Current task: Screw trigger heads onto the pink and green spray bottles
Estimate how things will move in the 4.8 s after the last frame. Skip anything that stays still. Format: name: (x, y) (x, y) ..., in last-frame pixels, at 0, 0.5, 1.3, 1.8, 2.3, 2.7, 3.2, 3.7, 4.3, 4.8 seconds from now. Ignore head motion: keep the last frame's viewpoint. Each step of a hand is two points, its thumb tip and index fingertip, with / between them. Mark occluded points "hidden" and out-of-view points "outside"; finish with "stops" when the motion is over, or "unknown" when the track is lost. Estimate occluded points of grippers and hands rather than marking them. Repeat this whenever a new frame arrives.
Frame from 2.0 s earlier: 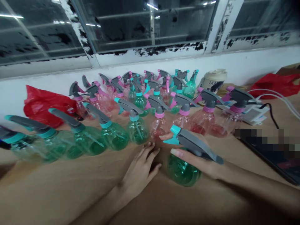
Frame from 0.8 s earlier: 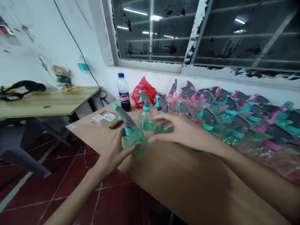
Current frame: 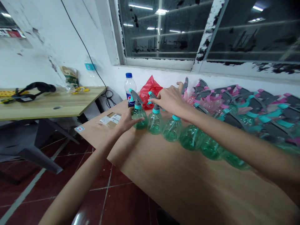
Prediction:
green spray bottle with grey trigger head: (155, 119) (156, 125) outside outside outside outside outside outside outside outside
left hand: (143, 119)/(137, 110) (143, 130)/(130, 108) outside outside outside outside outside/(297, 197) outside/(299, 198) outside/(299, 198) outside
right hand: (151, 97)/(159, 104) (156, 102)/(162, 111) unknown

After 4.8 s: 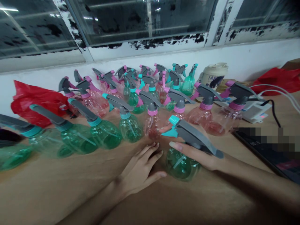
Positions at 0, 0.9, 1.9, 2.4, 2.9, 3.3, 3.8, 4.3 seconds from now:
right hand: (171, 145)/(164, 132) (173, 144)/(172, 144) (172, 147)/(164, 135) (171, 143)/(170, 143) (171, 147)/(164, 134) (171, 147)/(165, 135) (170, 145)/(170, 142) (172, 150)/(165, 138)

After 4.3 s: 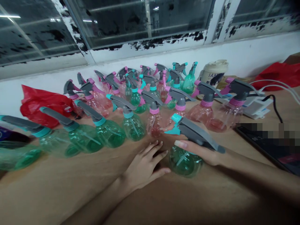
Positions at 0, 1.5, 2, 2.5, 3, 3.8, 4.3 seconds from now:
green spray bottle with grey trigger head: (186, 156) (135, 203) (69, 224) (20, 172) (34, 156) (33, 155) (32, 151)
green spray bottle with grey trigger head: (55, 140) (55, 140) (55, 140) (55, 140) (55, 140) (49, 154) (50, 184)
left hand: (169, 172)/(166, 155) (147, 217)/(129, 180) outside/(59, 209) (16, 184)/outside (31, 167)/(12, 156) (30, 165)/(9, 154) (13, 191)/(12, 176)
right hand: (174, 145)/(167, 134) outside/(102, 176) outside/(17, 192) (41, 190)/(42, 176) outside/(10, 127) (3, 142)/(25, 138) outside/(11, 163)

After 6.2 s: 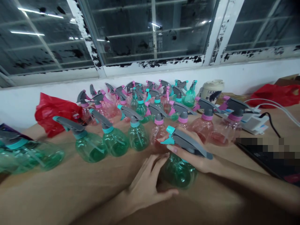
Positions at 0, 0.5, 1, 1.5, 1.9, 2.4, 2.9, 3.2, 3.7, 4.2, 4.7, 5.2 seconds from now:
green spray bottle with grey trigger head: (180, 166) (176, 163) (177, 157) (177, 155) (177, 154) (178, 155) (178, 155) (178, 155) (177, 159) (177, 163) stops
left hand: (176, 193)/(169, 156) (171, 181)/(166, 155) (169, 176)/(164, 154) (165, 175)/(164, 159) (165, 175)/(165, 161) (165, 173)/(164, 155) (164, 174)/(164, 154) (166, 173)/(166, 159) (158, 172)/(162, 163) (156, 170)/(161, 162) (156, 170)/(160, 160) (157, 170)/(160, 155)
right hand: (169, 149)/(166, 143) (166, 146)/(166, 145) (166, 140)/(162, 135) (167, 139)/(162, 132) (168, 140)/(163, 132) (167, 140)/(163, 133) (168, 141)/(163, 133) (168, 142)/(163, 134) (166, 143)/(164, 135) (164, 150)/(160, 142) (165, 150)/(158, 142) (164, 148)/(161, 147)

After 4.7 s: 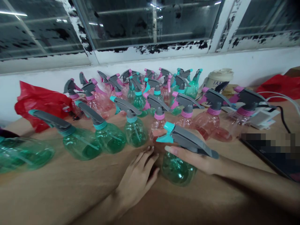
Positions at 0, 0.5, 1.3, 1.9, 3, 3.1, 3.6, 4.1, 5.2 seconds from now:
green spray bottle with grey trigger head: (180, 162) (180, 162) (179, 160) (179, 160) (179, 159) (179, 159) (183, 161) (184, 166) outside
left hand: (155, 168)/(159, 157) (156, 167)/(159, 153) (155, 168)/(159, 153) (156, 169)/(160, 154) (156, 168)/(159, 153) (156, 168)/(160, 154) (156, 167)/(159, 152) (163, 185)/(162, 154) outside/(65, 214)
right hand: (167, 151)/(158, 140) (166, 149)/(162, 146) (168, 145)/(168, 146) (166, 146)/(163, 139) (166, 146)/(161, 138) (167, 146)/(164, 142) (169, 147)/(168, 146) (168, 154)/(162, 137) unknown

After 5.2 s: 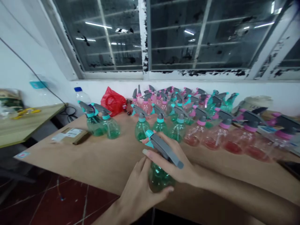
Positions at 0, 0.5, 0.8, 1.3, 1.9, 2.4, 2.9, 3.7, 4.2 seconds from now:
green spray bottle with grey trigger head: (161, 170) (118, 141) (124, 134) (124, 132) (126, 125) stops
green spray bottle with grey trigger head: (142, 127) (142, 127) (142, 127) (142, 127) (142, 127) (141, 129) (148, 143) (205, 161) (218, 161)
left hand: (167, 184)/(156, 153) (123, 149)/(116, 132) (128, 141)/(121, 127) (127, 139)/(119, 125) (127, 134)/(120, 124) (127, 132)/(120, 121) (136, 149)/(131, 136) (212, 174)/(204, 147) (225, 175)/(210, 147)
right hand: (147, 154)/(146, 143) (120, 137)/(125, 123) (117, 120)/(122, 122) (120, 117)/(125, 119) (130, 108)/(140, 105) (136, 111)/(139, 115) (142, 126)/(141, 115) (226, 169)/(215, 137) (221, 140)/(216, 134)

